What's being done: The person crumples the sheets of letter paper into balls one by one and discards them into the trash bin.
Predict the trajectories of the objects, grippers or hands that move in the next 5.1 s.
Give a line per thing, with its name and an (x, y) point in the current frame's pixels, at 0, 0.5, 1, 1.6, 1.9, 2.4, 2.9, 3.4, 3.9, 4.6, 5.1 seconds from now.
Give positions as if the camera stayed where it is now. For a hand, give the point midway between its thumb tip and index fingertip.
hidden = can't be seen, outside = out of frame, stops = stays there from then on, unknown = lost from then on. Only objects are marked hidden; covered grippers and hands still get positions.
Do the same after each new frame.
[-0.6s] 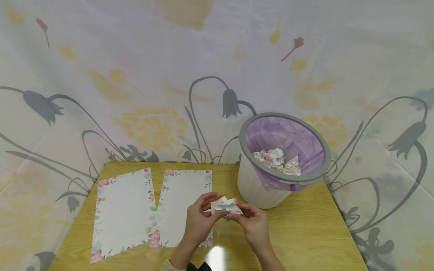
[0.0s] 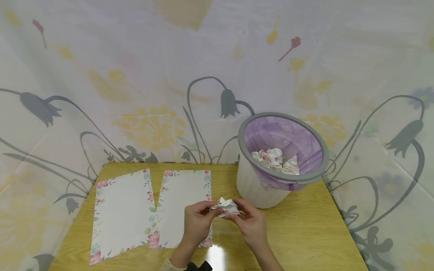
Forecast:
left hand: (224, 204) (227, 202) (225, 207) (231, 212) (227, 208) (228, 208) (225, 207) (223, 206) (223, 207) (222, 207) (221, 203)
right hand: (231, 207) (235, 202) (235, 205) (232, 206) (230, 207) (232, 206) (242, 203) (280, 195) (333, 182) (337, 158) (324, 154)

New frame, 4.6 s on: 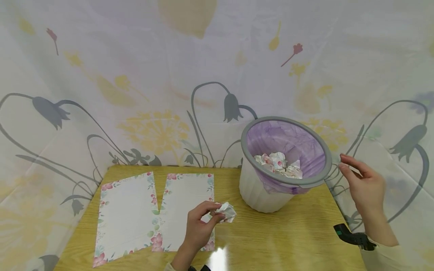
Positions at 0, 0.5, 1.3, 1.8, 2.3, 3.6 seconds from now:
crumpled floral paper ball: (225, 212) (224, 208) (221, 186) (231, 158) (243, 137) (278, 133)
left hand: (225, 210) (224, 206) (220, 183) (230, 157) (240, 136) (277, 130)
right hand: (340, 161) (326, 157) (323, 160) stops

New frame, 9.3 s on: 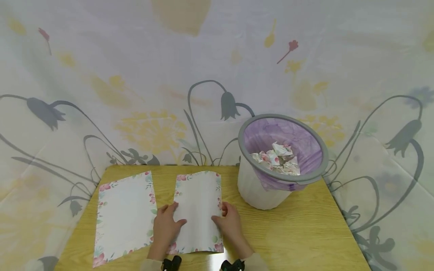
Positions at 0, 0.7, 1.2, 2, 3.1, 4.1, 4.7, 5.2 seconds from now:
floral-bordered letter paper: (197, 211) (199, 211) (199, 210) (202, 205) (207, 206) (211, 203) (207, 204) (212, 204)
left hand: (183, 211) (182, 211) (182, 211) (186, 203) (203, 207) (212, 209) (193, 184) (203, 195)
right hand: (219, 209) (221, 209) (222, 206) (224, 203) (214, 200) (216, 199) (214, 203) (217, 203)

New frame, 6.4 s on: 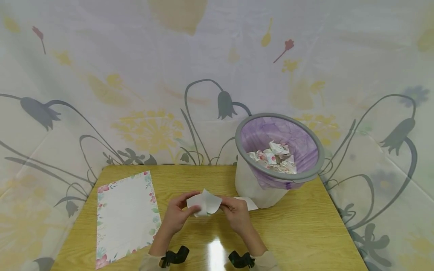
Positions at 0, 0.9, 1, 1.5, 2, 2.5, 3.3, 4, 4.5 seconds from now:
floral-bordered letter paper: (213, 203) (212, 207) (210, 208) (208, 206) (206, 202) (207, 192) (213, 189) (209, 192) (203, 196)
left hand: (202, 199) (196, 204) (194, 204) (178, 203) (174, 201) (188, 199) (213, 202) (212, 201) (208, 198)
right hand: (216, 203) (220, 201) (223, 200) (241, 200) (239, 202) (226, 199) (221, 189) (218, 194) (212, 204)

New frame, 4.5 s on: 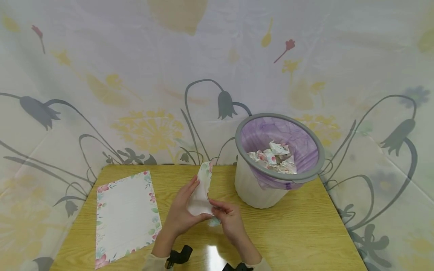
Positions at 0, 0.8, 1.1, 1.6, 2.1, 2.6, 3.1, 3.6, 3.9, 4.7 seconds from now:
floral-bordered letter paper: (203, 196) (214, 205) (213, 208) (208, 211) (208, 211) (212, 208) (217, 207) (216, 212) (213, 214) (212, 209)
left hand: (208, 198) (212, 203) (211, 204) (203, 202) (205, 200) (209, 206) (217, 212) (214, 212) (212, 210) (209, 200)
right hand: (212, 204) (220, 204) (224, 194) (212, 201) (209, 204) (212, 203) (218, 199) (216, 201) (215, 202) (213, 208)

